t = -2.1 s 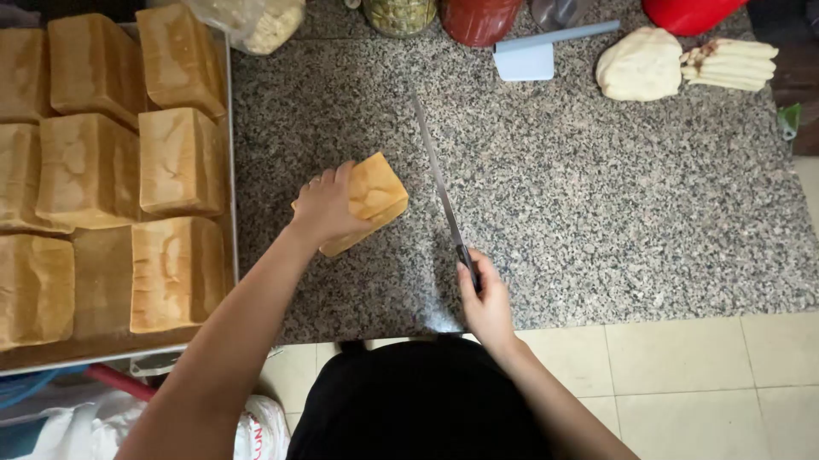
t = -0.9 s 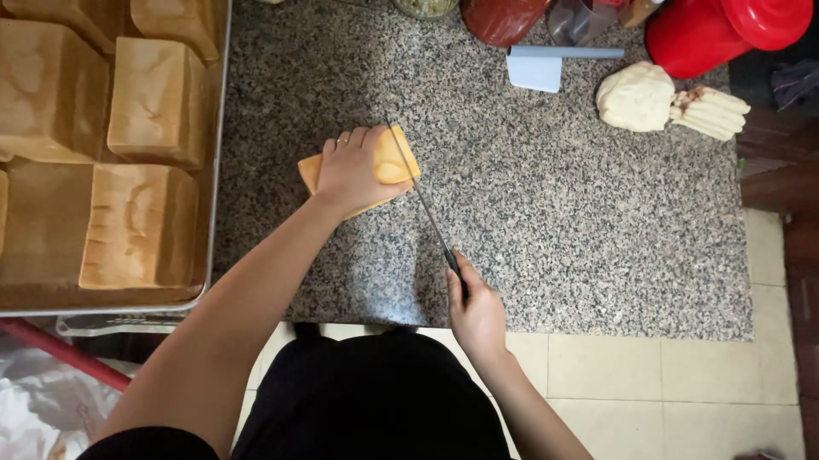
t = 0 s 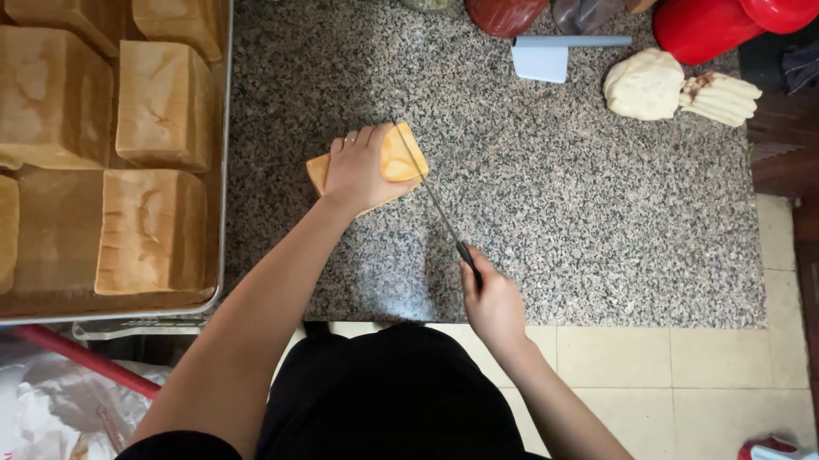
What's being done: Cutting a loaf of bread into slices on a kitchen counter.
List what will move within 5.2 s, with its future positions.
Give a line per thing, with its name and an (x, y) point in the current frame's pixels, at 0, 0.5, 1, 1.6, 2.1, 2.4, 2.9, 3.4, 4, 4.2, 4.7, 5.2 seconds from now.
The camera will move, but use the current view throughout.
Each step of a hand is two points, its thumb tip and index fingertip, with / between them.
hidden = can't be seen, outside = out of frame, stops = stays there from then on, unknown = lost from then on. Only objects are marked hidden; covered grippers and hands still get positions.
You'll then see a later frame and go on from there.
long black-handled bread knife: (438, 206) (427, 183) (411, 153) (412, 155) (436, 215) (410, 157) (427, 191) (438, 221) (434, 208) (440, 222) (430, 209) (404, 159)
left hand: (410, 187)/(388, 127) (410, 188)/(390, 127) (412, 187)/(391, 128) (414, 188)/(392, 129) (412, 190)/(390, 131) (413, 189)/(391, 130) (414, 190)/(394, 130) (415, 191)/(392, 130) (414, 192)/(393, 130) (413, 193)/(393, 130) (414, 192)/(392, 130) (392, 200)/(374, 123)
right hand: (461, 266)/(461, 250) (455, 244)/(455, 229) (431, 200)/(433, 190) (434, 211)/(433, 199) (460, 278)/(462, 260) (428, 208)/(431, 195) (447, 251)/(450, 232) (459, 287)/(461, 267) (448, 262)/(452, 245) (460, 285)/(463, 266) (447, 263)/(452, 245) (427, 206)/(429, 192)

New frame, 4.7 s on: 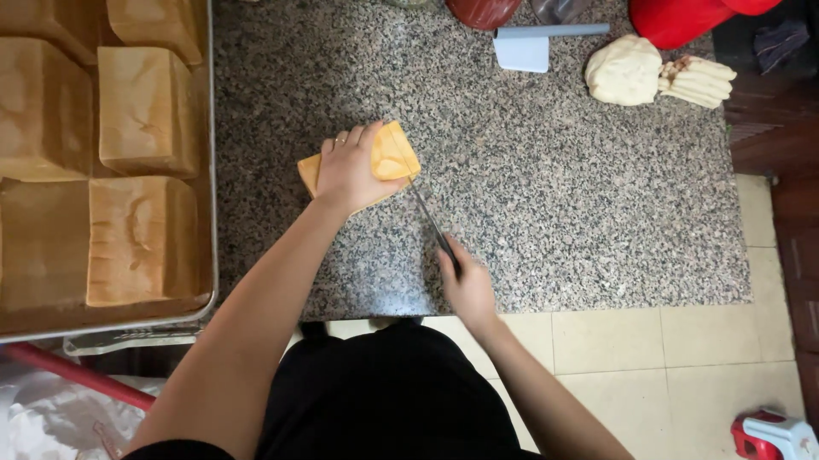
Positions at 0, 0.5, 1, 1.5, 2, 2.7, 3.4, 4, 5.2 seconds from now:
long black-handled bread knife: (421, 203) (392, 154) (408, 176) (428, 221) (405, 179) (403, 181) (400, 178) (387, 152) (397, 177)
left hand: (404, 186)/(379, 125) (382, 195)/(361, 119) (374, 194)/(349, 138) (372, 193)/(348, 138) (369, 192)/(346, 136) stops
right hand: (440, 257)/(444, 239) (418, 200)/(419, 187) (426, 225)/(427, 209) (447, 279)/(448, 259) (420, 229)/(422, 211) (421, 231)/(423, 215) (418, 228)/(420, 212) (439, 270)/(442, 251) (417, 224)/(420, 209)

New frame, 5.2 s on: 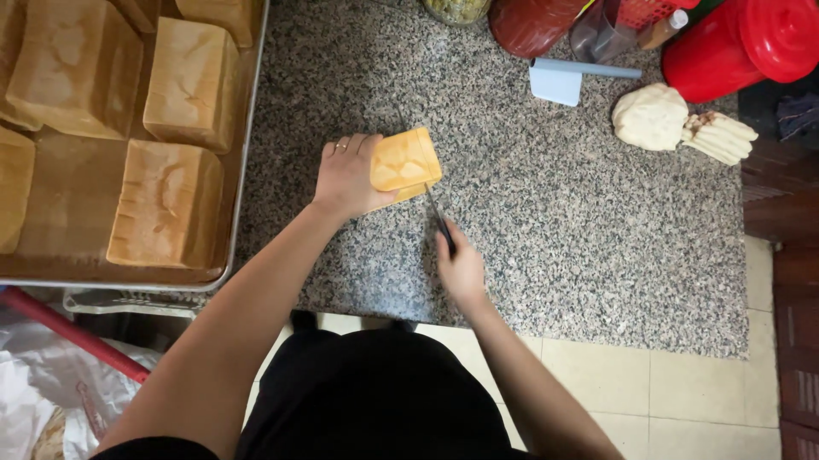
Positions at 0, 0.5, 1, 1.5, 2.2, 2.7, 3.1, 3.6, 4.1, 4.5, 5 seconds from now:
long black-handled bread knife: (426, 185) (439, 228) (421, 163) (418, 168) (424, 169) (435, 225) (432, 198) (432, 196) (435, 242) (422, 192) (421, 207)
left hand: (393, 197)/(379, 138) (391, 197)/(377, 138) (389, 195)/(375, 137) (390, 199)/(376, 140) (399, 200)/(389, 143) (399, 207)/(392, 148) (395, 205)/(386, 146) (389, 210)/(377, 152) stops
right hand: (439, 235)/(443, 221) (451, 285)/(455, 266) (433, 220)/(439, 208) (432, 221)/(435, 207) (430, 214)/(437, 202) (436, 281)/(440, 268) (434, 249)/(435, 236) (435, 247)/(437, 234) (445, 298)/(446, 284) (425, 242)/(426, 228) (427, 252)/(432, 241)

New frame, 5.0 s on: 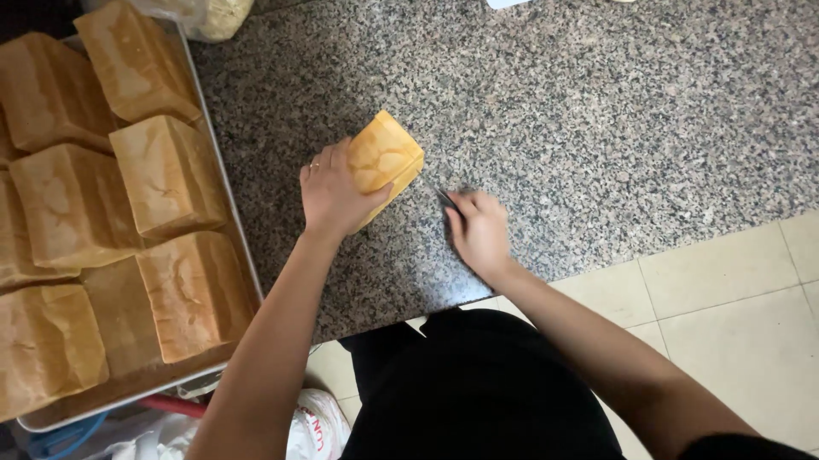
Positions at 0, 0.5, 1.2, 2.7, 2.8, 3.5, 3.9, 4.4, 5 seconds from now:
long black-handled bread knife: (418, 170) (450, 210) (445, 203) (435, 187) (428, 177) (415, 168) (432, 185) (423, 174) (423, 171)
right hand: (447, 211)/(447, 197) (477, 252)/(476, 236) (478, 252)/(473, 234) (467, 235)/(458, 216) (456, 223)/(446, 206) (444, 212)/(434, 195) (461, 230)/(449, 212) (454, 220)/(443, 203) (454, 220)/(443, 202)

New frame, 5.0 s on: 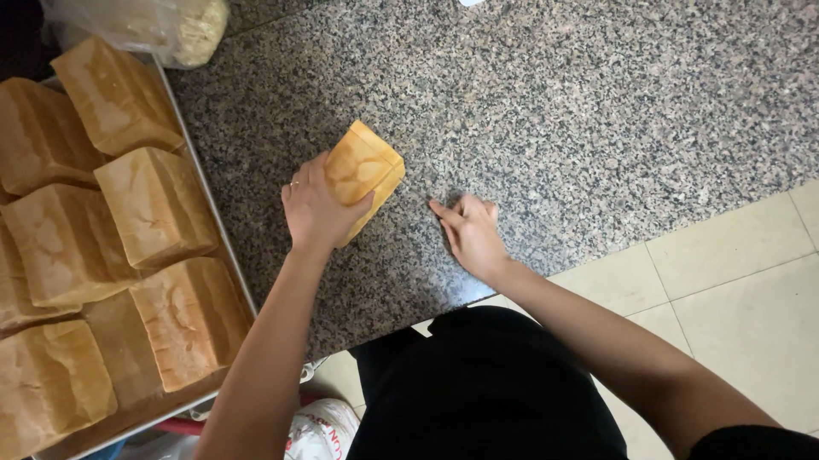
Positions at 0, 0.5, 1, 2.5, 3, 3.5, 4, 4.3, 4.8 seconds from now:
golden bread loaf: (351, 180) (349, 179) (340, 180) stops
long black-handled bread knife: (406, 176) (396, 169) (379, 175) (344, 154) (392, 197) (338, 153) (383, 192) (351, 160) (394, 200)
left hand: (374, 198)/(327, 156) (374, 200)/(325, 155) (378, 185)/(330, 143) stops
right hand: (441, 222)/(428, 206) (433, 216)/(422, 196) (427, 224)/(410, 201) (386, 193)/(372, 173) (440, 247)/(421, 223) (383, 187)/(368, 169) (431, 243)/(414, 216) (395, 200)/(382, 181) (441, 251)/(425, 225)

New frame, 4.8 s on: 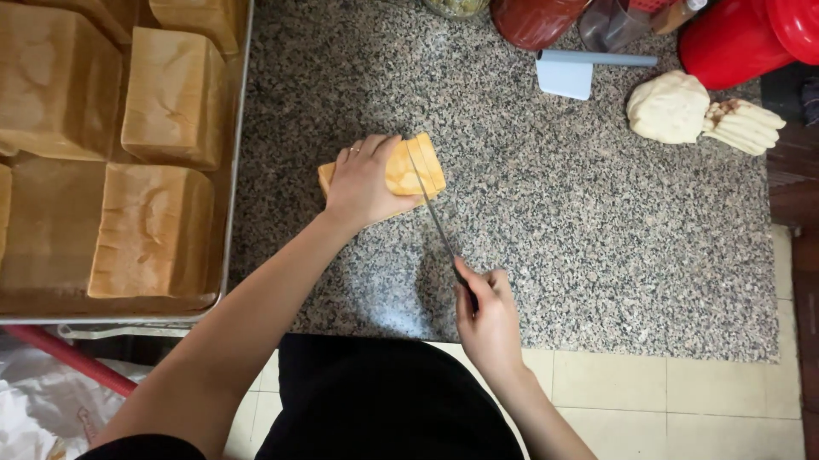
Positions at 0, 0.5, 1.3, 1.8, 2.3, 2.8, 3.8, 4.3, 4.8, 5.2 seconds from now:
long black-handled bread knife: (439, 226) (414, 167) (413, 166) (435, 223) (429, 205) (415, 170) (425, 202) (415, 175) (436, 227) (416, 175)
left hand: (414, 204)/(397, 141) (417, 203)/(396, 143) (415, 202)/(398, 140) (416, 200)/(412, 152) stops
right hand: (458, 291)/(456, 262) (436, 226)/(431, 202) (432, 228)/(428, 206) (453, 279)/(450, 253) (448, 269)/(447, 244) (434, 230)/(432, 207) (442, 260)/(441, 236) (430, 234)/(429, 213) (456, 284)/(453, 258) (434, 234)/(431, 209)

